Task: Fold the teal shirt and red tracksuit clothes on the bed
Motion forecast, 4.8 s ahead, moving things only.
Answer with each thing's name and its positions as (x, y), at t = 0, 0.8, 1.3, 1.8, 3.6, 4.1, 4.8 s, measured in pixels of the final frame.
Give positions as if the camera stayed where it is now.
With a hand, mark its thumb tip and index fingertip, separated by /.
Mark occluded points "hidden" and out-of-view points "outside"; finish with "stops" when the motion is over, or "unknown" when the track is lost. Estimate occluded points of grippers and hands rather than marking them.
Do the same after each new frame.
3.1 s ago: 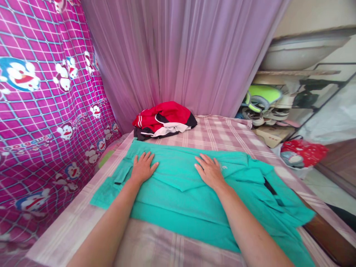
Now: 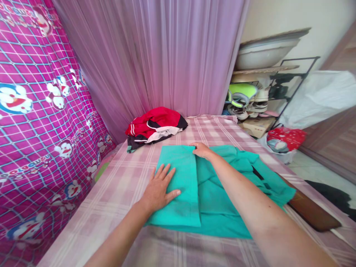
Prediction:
teal shirt: (214, 189) (219, 191) (212, 189) (212, 191) (192, 175) (190, 171) (187, 164)
left hand: (183, 193)/(177, 170) (196, 203)/(188, 178) (185, 186)/(183, 174) (166, 160)/(162, 161) (166, 151)/(162, 156) (164, 140)/(162, 140) (157, 151)/(154, 150)
right hand: (193, 152)/(187, 145) (165, 157)/(162, 153) (183, 151)/(180, 147) unknown

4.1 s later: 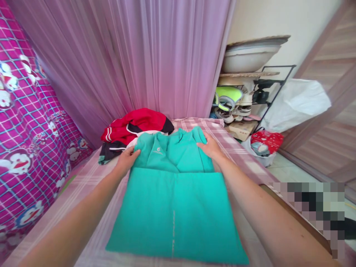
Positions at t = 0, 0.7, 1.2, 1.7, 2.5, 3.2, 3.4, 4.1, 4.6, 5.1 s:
teal shirt: (175, 185) (172, 175) (170, 172) (169, 174) (169, 173) (171, 176) (172, 177) (171, 179) stops
left hand: (143, 150)/(143, 148) (135, 162)/(134, 161) (135, 179)/(133, 182) (138, 179)/(135, 167) (164, 182)/(160, 170) (129, 201)/(130, 190) (121, 210)/(121, 208) (116, 221)/(121, 216) (119, 228)/(123, 226) (121, 228)/(122, 233)
right hand: (197, 143)/(198, 132) (203, 151)/(201, 151) (209, 171)/(207, 176) (206, 167)/(207, 160) (188, 177)/(188, 165) (231, 197)/(225, 197) (233, 212)/(228, 212) (235, 218)/(230, 217) (232, 219)/(228, 220) (233, 219)/(227, 207)

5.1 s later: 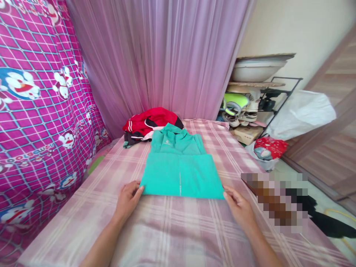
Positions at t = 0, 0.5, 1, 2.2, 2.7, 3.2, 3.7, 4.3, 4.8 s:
left hand: (144, 186)/(143, 192) (142, 187)/(142, 192) (144, 185)/(141, 193) (140, 183)/(141, 185) (171, 170)/(166, 160) (171, 171)/(166, 160) (172, 171)/(166, 161) (174, 164)/(171, 155) (170, 164)/(168, 155)
right hand: (225, 192)/(222, 186) (225, 197)/(223, 193) (223, 191)/(222, 187) (225, 190)/(220, 182) (184, 173)/(185, 163) (195, 166)/(197, 159) (197, 164)/(199, 157) unknown

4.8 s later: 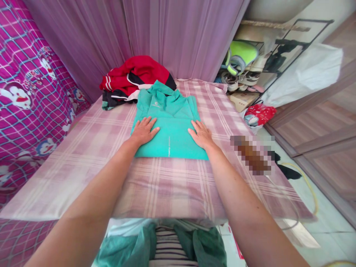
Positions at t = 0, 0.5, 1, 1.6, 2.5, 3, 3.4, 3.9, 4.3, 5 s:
teal shirt: (169, 122) (170, 123) (168, 126) (167, 125) (168, 127) (166, 123) (169, 125) (168, 126) (168, 132) (169, 133)
left hand: (158, 128)/(156, 119) (158, 129)/(155, 120) (155, 129)/(152, 121) (168, 138)/(166, 128) (154, 134)/(153, 125) (155, 135)/(153, 125) (146, 130)/(146, 125) (135, 130)/(132, 130) (131, 133)/(129, 137) (155, 136)/(155, 126)
right hand: (190, 129)/(192, 122) (165, 131)/(168, 122) (178, 131)/(182, 122) (176, 130)/(181, 122) (178, 130)/(184, 122) (182, 133)/(182, 123) (194, 130)/(194, 125) (201, 130)/(200, 132) (203, 136)/(203, 139) (187, 134)/(186, 127)

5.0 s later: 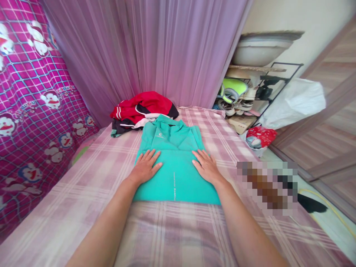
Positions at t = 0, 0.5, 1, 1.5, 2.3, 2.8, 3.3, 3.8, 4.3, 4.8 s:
teal shirt: (174, 159) (174, 158) (173, 159) (172, 153) (174, 154) (173, 158) (175, 161) (175, 167) stops
left hand: (161, 163)/(160, 152) (156, 160)/(156, 152) (147, 158)/(142, 152) (147, 148)/(144, 144) (162, 155)/(161, 148) (146, 157)/(142, 151) (139, 166)/(148, 165) (140, 179)/(149, 180) (152, 162)/(152, 153) (157, 162)/(155, 158)
right hand: (193, 161)/(191, 152) (198, 158)/(197, 149) (201, 158)/(202, 157) (200, 149)/(200, 145) (204, 150)/(204, 142) (201, 158)/(200, 158) (206, 162)/(202, 160) (207, 172)/(200, 164) (202, 171)/(197, 164) (205, 168)/(197, 162)

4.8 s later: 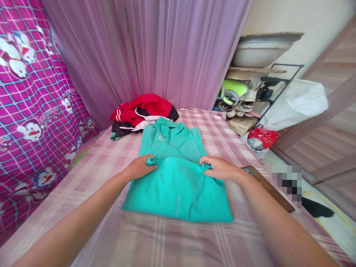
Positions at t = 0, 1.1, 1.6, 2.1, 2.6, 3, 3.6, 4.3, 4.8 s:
teal shirt: (176, 169) (173, 156) (173, 157) (173, 157) (171, 157) (172, 167) stops
left hand: (157, 167)/(156, 162) (174, 164)/(171, 152) (166, 161)/(166, 151) (139, 167)/(137, 157) (142, 172)/(135, 162) (138, 176)/(128, 159) (168, 177)/(167, 166) (160, 181)/(158, 166) (161, 183)/(158, 166)
right hand: (207, 173)/(199, 166) (189, 148)/(186, 138) (188, 162)/(189, 152) (190, 162)/(191, 153) (201, 167)/(200, 160) (202, 174)/(201, 166) (187, 171)/(188, 161) stops

